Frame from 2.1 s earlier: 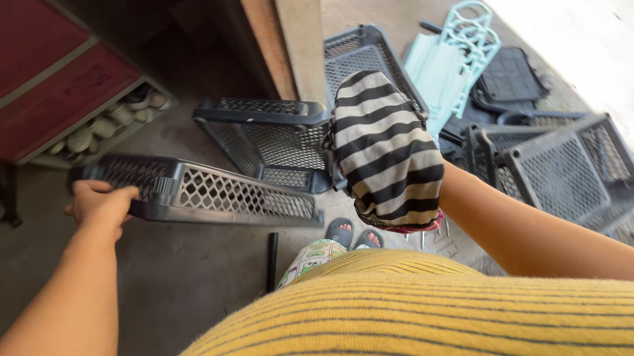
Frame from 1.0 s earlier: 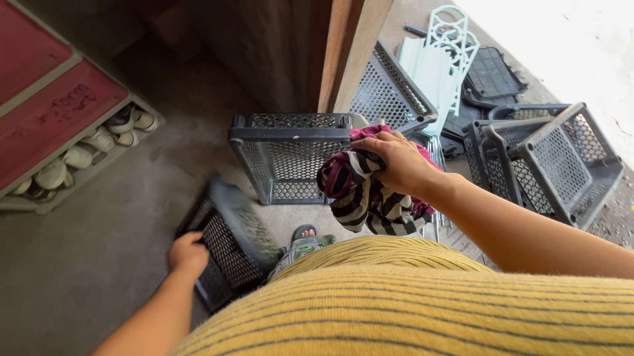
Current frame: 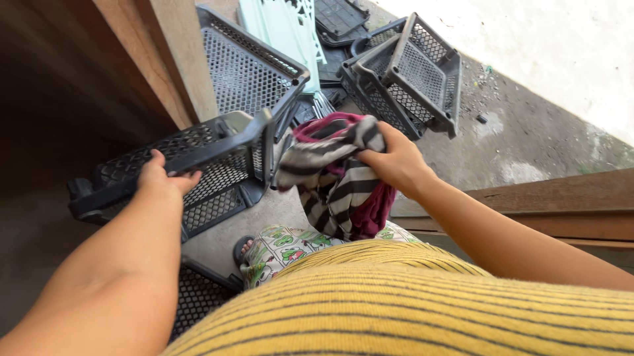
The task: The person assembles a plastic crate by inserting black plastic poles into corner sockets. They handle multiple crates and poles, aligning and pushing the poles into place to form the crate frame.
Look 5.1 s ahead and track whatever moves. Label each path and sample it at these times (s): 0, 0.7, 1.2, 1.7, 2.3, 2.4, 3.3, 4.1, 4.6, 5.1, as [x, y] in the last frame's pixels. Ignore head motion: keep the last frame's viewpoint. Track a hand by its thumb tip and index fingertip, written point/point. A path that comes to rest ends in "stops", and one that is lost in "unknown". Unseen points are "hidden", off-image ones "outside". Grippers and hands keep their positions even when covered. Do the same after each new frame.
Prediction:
striped and magenta cloth: [339, 176] [386, 110] [411, 88] [396, 85] stops
dark grey plastic mesh crate: [183, 173] [254, 164] [345, 136] [352, 103] [343, 104] [340, 121] [270, 110] [298, 64] [343, 43] [339, 54]
left hand: [157, 152]/[176, 153] [241, 172]/[241, 171] [309, 138]/[307, 142] [324, 84]/[325, 92] [363, 129]/[366, 130] [348, 131]/[352, 134] [291, 136]/[287, 130] [314, 86]/[312, 89] [333, 29]/[334, 44] [331, 14]/[319, 36]
right hand: [358, 156]/[360, 132] [418, 75]/[421, 67] [422, 85]/[412, 77] [393, 148]/[389, 115] [386, 160]/[386, 137] [387, 167]/[383, 144] [340, 199]/[320, 139] [355, 156]/[343, 109] [391, 115]/[367, 47] [387, 79]/[371, 30]

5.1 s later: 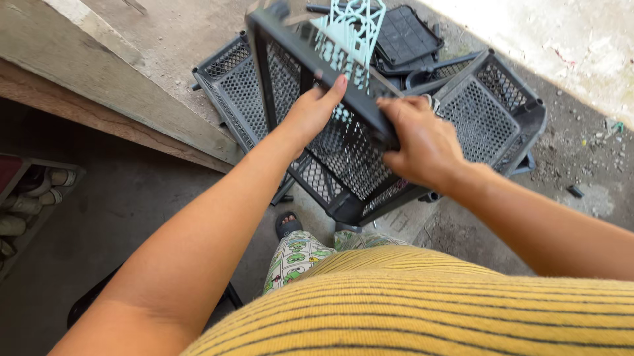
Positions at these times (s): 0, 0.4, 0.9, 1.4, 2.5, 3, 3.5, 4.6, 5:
dark grey plastic mesh crate: [337, 124] [317, 102] hidden hidden hidden hidden [311, 125] stops
dark grey plastic mesh crate: [236, 94] [236, 94] [236, 94] [273, 119] [219, 144] hidden hidden [248, 207] [238, 199]
black plastic pole: hidden [269, 174] [269, 174] [269, 174] [269, 174] [288, 151] [301, 169] [259, 156] [302, 159]
left hand: [346, 80]/[346, 92] [333, 115]/[344, 101] [288, 116]/[290, 103] [283, 136]/[276, 117] [292, 138]/[287, 118] unknown
right hand: [391, 154]/[385, 101] [395, 90]/[407, 64] unknown

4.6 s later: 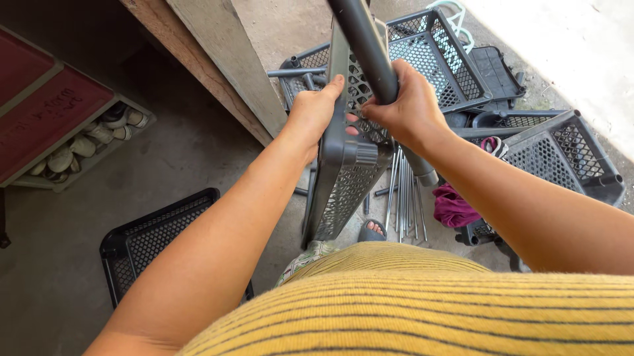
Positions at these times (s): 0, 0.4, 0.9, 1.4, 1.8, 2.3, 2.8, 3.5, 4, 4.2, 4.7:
dark grey plastic mesh crate: [347, 138] [337, 124] [341, 118] [341, 116] [326, 103] [326, 109] [328, 122] [336, 121] [336, 122] [337, 124] [334, 127]
black plastic pole: [381, 79] [446, 84] [445, 119] [410, 112] [430, 143] [436, 133] [437, 129] [454, 120] [456, 116] [454, 116] [423, 126]
left hand: [343, 78]/[351, 97] [333, 86]/[332, 81] [333, 81]/[336, 79] [343, 102]/[340, 80] [320, 78]/[320, 80] [299, 91]/[307, 88] [308, 86]/[319, 93] [323, 51]/[326, 65] [325, 60]/[326, 75] stops
right hand: [368, 108]/[382, 86] [415, 104]/[438, 86] [413, 140]/[432, 124] [383, 130]/[405, 99] [404, 136]/[409, 126] [424, 128]/[412, 122] [420, 135]/[415, 115] [415, 139]/[430, 113] [413, 135]/[420, 106] [408, 136]/[417, 103] [403, 133]/[410, 129]

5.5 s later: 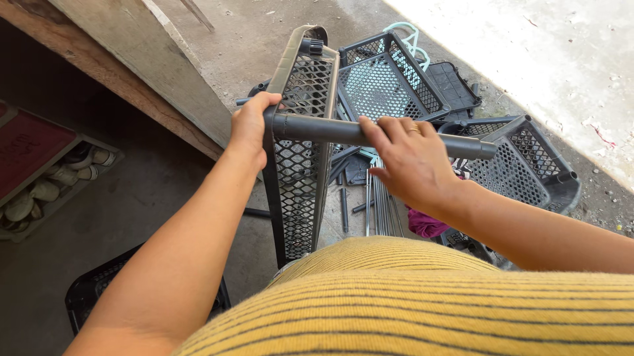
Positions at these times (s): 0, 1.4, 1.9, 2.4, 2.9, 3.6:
dark grey plastic mesh crate: [302, 143] [293, 145] [296, 148] [293, 140] [287, 144] [285, 140]
black plastic pole: [388, 136] [374, 134] [383, 126] [386, 136] [409, 115] [395, 125]
left hand: [276, 94]/[281, 103] [274, 79]/[280, 94] [268, 78]/[276, 91] [263, 76]/[271, 89] [251, 75]/[261, 84] [255, 74]/[263, 87]
right hand: [370, 169]/[363, 117] [396, 151]/[387, 136] [392, 154]/[384, 139] [393, 174]/[398, 156] [408, 150]/[419, 129] [408, 148]/[406, 122]

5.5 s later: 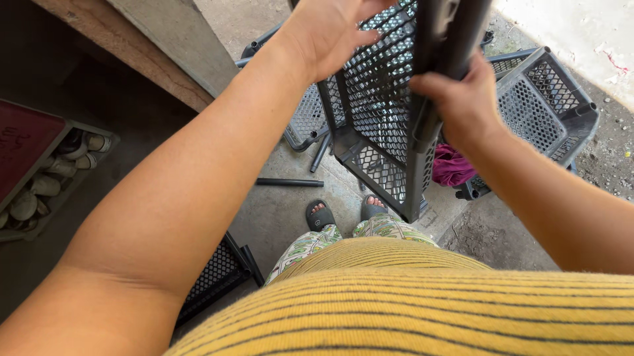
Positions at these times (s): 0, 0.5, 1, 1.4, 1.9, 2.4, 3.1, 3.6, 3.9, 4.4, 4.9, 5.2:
dark grey plastic mesh crate: [376, 94] [393, 77] [385, 63] [394, 88] [386, 133] [365, 111] [414, 63] [414, 21] [392, 22] [377, 24] [374, 11] [370, 2]
black plastic pole: [454, 54] [497, 41] [504, 21] [504, 48] [553, 36] [534, 93] [583, 85] [546, 34] [527, 0] outside outside outside
left hand: [386, 4]/outside [334, 111]/[328, 116] [335, 119]/[344, 129] [372, 155]/[362, 131] [351, 179]/[347, 156] [328, 125]/[332, 92] [413, 107]/[411, 120] [377, 62]/[369, 72] [373, 59]/[367, 74] [374, 59]/[366, 73] [371, 55]/[372, 69] [357, 31]/[352, 48]
right hand: [414, 82]/[429, 56] [477, 14]/outside outside/[477, 1] [433, 75]/[434, 73] [511, 40]/[523, 55] [490, 110]/[500, 118] [515, 109]/[536, 105] outside/[534, 7] outside outside [451, 17]/[453, 24] outside

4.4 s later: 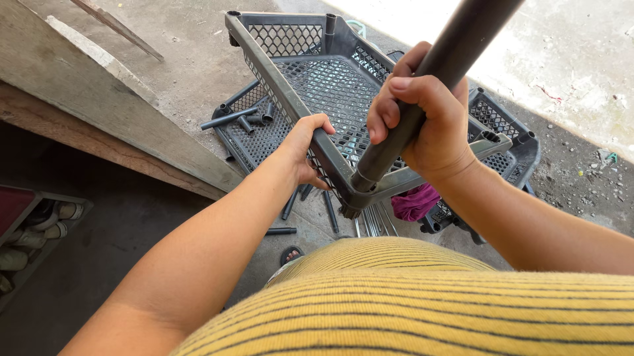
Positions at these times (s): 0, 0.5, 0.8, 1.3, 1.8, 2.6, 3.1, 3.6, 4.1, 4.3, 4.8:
dark grey plastic mesh crate: [332, 99] [328, 89] [323, 82] [307, 97] [298, 98] [292, 93] [306, 105] [302, 115] [325, 114] [352, 118] [362, 99]
black plastic pole: [428, 91] [419, 91] [392, 78] [450, 98] [455, 99] [434, 79] [417, 72] [436, 75] [509, 54] [545, 47] [554, 41]
left hand: [331, 128]/[329, 137] [329, 125]/[333, 133] [314, 106]/[313, 118] [303, 114]/[261, 109] [298, 118]/[248, 108] [315, 121]/[276, 128] [333, 119]/[311, 141] [350, 120]/[314, 155] [222, 83]/[233, 97] [209, 92]/[231, 105] [251, 151]/[253, 155]
right hand: [404, 83]/[405, 83] [373, 107]/[379, 110] [429, 103]/outside [432, 137]/[443, 106] [397, 182]/[376, 128] [392, 174]/[381, 151] [381, 179]/[396, 166] [380, 169]/[397, 142] [463, 133]/[459, 113] [504, 126]/[499, 109] [503, 110]/[526, 97]

